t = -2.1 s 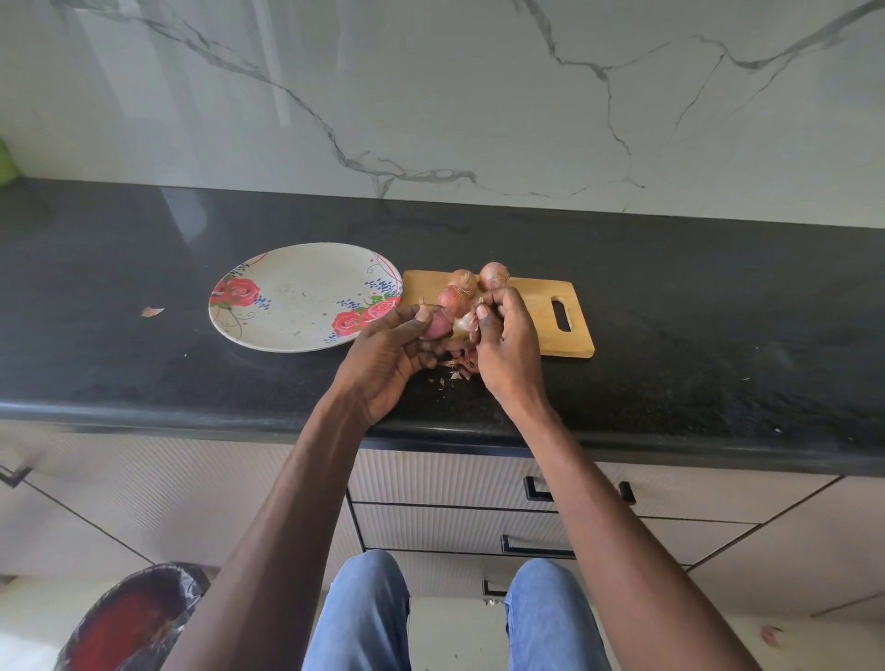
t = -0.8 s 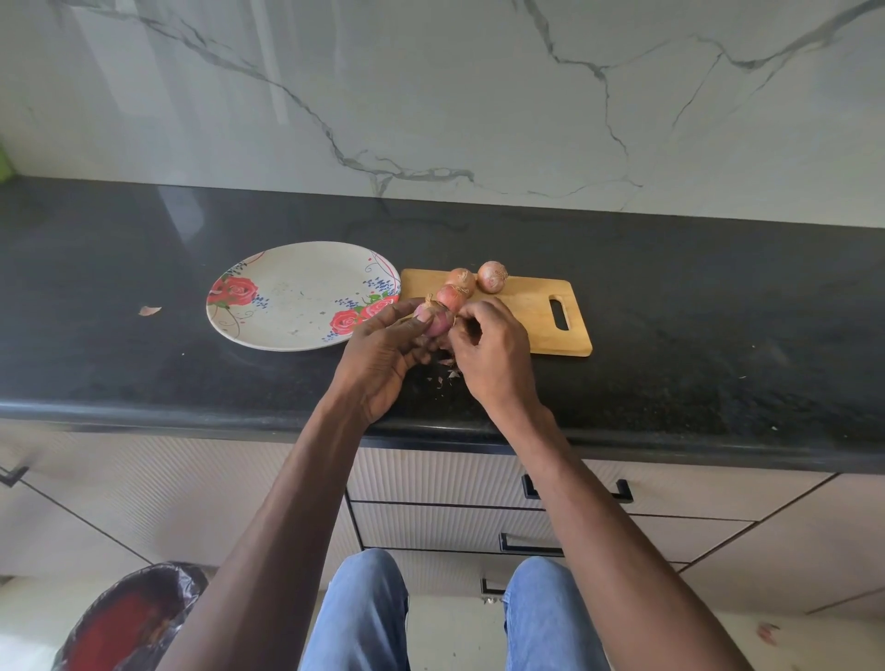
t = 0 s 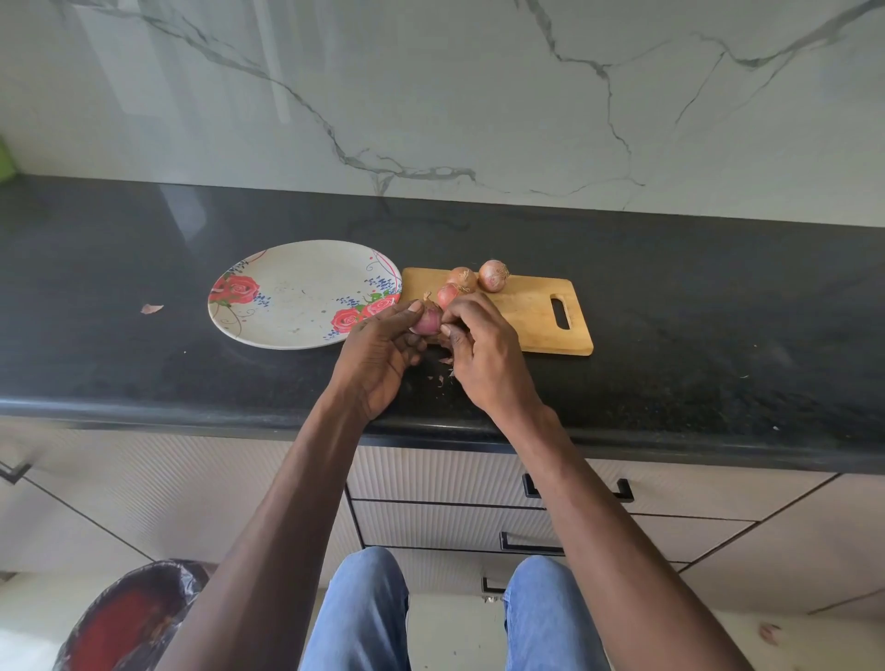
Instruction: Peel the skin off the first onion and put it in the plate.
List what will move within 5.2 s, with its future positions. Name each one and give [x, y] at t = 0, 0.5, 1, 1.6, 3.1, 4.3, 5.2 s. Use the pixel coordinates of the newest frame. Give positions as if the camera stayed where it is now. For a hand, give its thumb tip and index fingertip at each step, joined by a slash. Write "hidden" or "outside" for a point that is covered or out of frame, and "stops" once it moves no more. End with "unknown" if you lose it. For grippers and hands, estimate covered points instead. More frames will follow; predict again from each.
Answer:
left hand: [422, 307]/[428, 310] [422, 308]/[426, 313] [421, 308]/[430, 305] [431, 315]/[426, 306] [437, 323]/[444, 307] [434, 317]/[441, 306] [421, 307]/[428, 313]
right hand: [453, 324]/[448, 319] [455, 324]/[442, 316] [440, 320]/[452, 309] [467, 312]/[465, 311] [465, 308]/[465, 301] [447, 323]/[447, 302] [449, 327]/[447, 309]

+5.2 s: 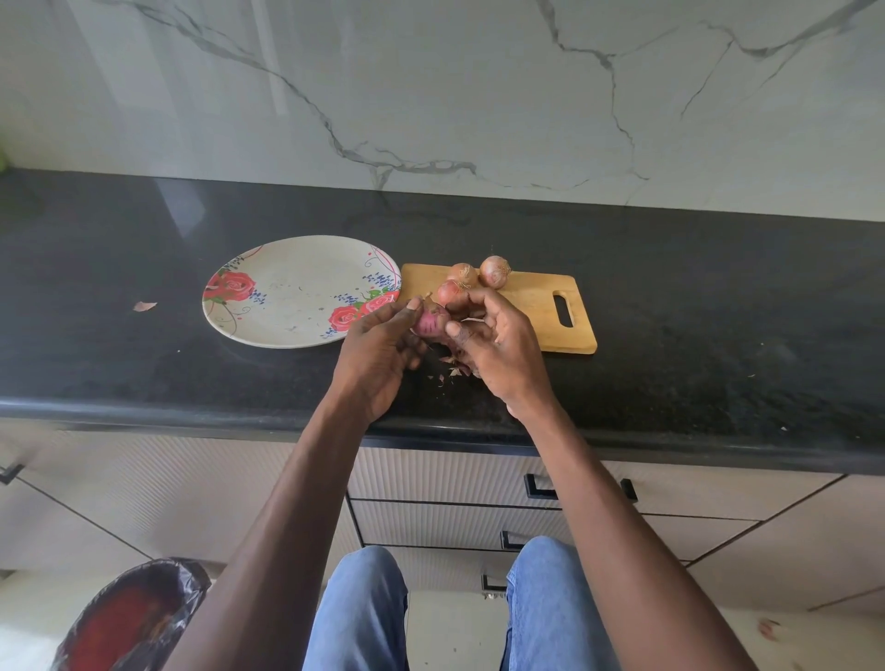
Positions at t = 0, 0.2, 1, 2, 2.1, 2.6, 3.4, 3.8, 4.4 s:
left hand: [420, 305]/[427, 311] [421, 308]/[428, 311] [420, 306]/[430, 312] [417, 308]/[425, 309] [420, 312]/[428, 305] [426, 314]/[435, 300] [436, 319]/[439, 305] stops
right hand: [449, 326]/[448, 306] [451, 324]/[445, 310] [461, 317]/[459, 319] [480, 320]/[473, 299] [473, 320]/[464, 300] [457, 317]/[456, 310] [459, 317]/[458, 317] [454, 315]/[453, 319] [461, 313]/[459, 305]

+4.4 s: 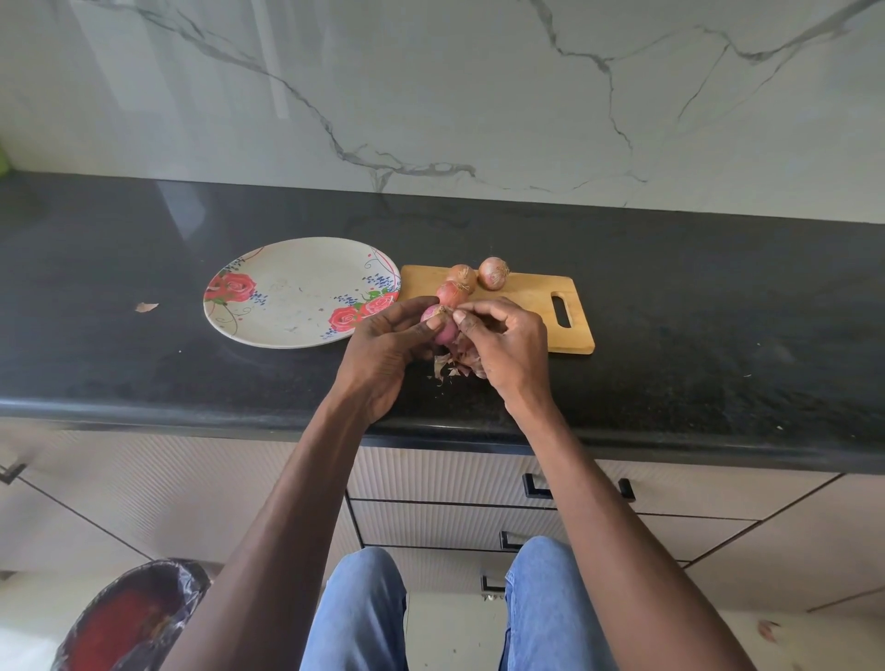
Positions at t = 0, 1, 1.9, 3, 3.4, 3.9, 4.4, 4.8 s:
left hand: [440, 320]/[442, 304] [448, 328]/[447, 308] [433, 317]/[430, 299] [437, 324]/[434, 309] [426, 318]/[428, 305] [419, 309]/[430, 305] [429, 311]/[431, 311] [432, 317]/[429, 306]
right hand: [460, 314]/[458, 306] [458, 309]/[459, 312] [450, 316]/[455, 302] [454, 320]/[460, 325] [462, 304]/[464, 313] [473, 314]/[470, 321] [449, 315]/[455, 300] [458, 319]/[454, 316]

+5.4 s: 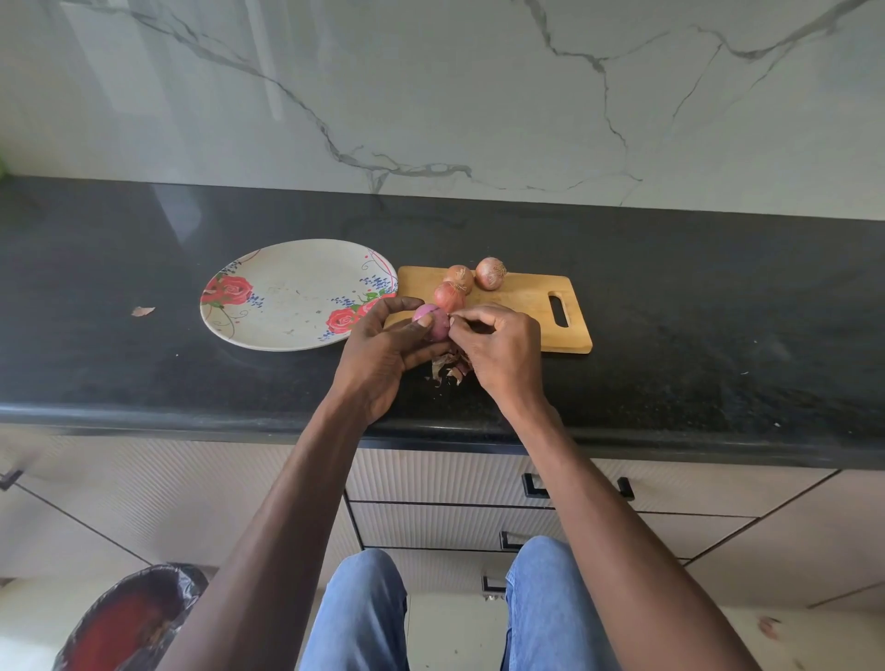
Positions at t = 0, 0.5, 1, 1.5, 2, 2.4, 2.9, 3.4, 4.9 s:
right hand: [455, 320]/[449, 316] [455, 320]/[450, 319] [451, 320]/[448, 317] [447, 321]/[446, 316] [447, 320]/[446, 318] [449, 318]/[448, 317] [454, 317]/[449, 321] [450, 318]/[449, 313] [451, 317]/[455, 299]

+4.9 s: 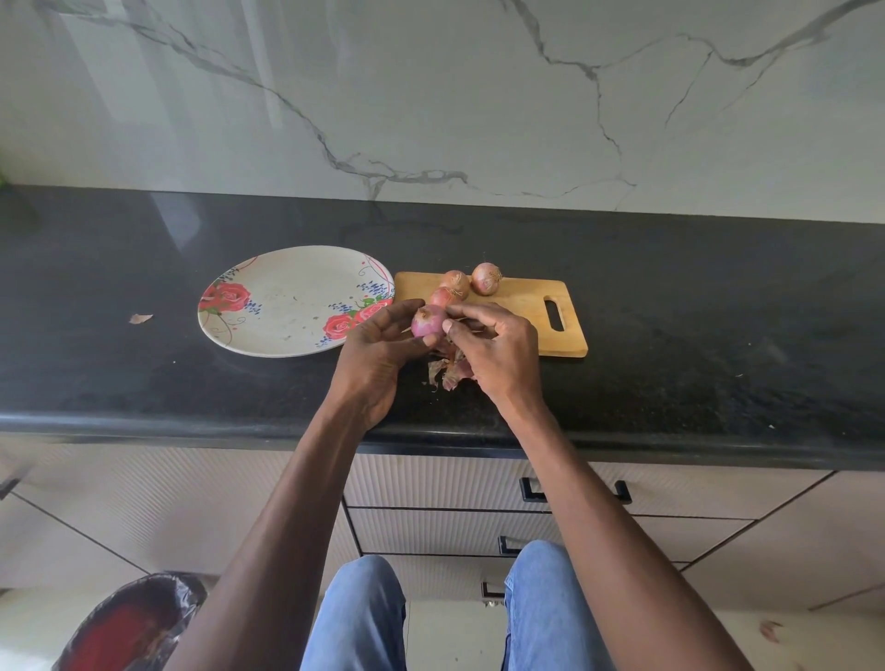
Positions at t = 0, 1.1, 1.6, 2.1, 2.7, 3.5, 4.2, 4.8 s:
left hand: [435, 340]/[430, 307] [441, 339]/[436, 311] [438, 336]/[434, 310] [441, 336]/[436, 310] [440, 337]/[434, 308] [436, 325]/[430, 308] [404, 309]/[412, 305] [424, 319]/[422, 309]
right hand: [447, 322]/[451, 304] [452, 321]/[453, 323] [447, 322]/[453, 312] [448, 325]/[456, 329] [449, 322]/[453, 315] [461, 318]/[456, 323] [468, 315]/[464, 316] [450, 325]/[448, 310]

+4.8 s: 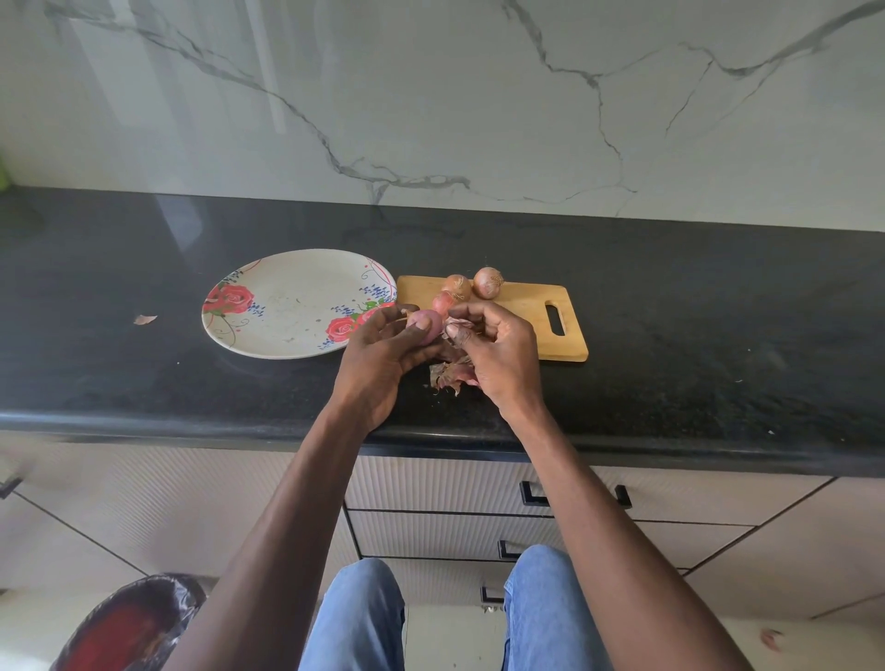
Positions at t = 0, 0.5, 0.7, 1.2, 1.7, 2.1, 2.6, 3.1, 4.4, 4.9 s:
left hand: [426, 322]/[424, 312] [412, 322]/[415, 310] [408, 321]/[422, 313] [417, 319]/[433, 319] [417, 310]/[431, 320] [420, 312]/[431, 322] [419, 312]/[429, 326] [410, 308]/[425, 317] [425, 318]/[422, 312] [421, 318]/[420, 304]
right hand: [451, 328]/[450, 314] [469, 318]/[466, 306] [454, 324]/[454, 308] [442, 335]/[442, 324] [439, 336]/[438, 322] [437, 333]/[436, 313] [436, 334]/[431, 314] [441, 337]/[441, 331] [445, 330]/[449, 335] [446, 320]/[453, 331]

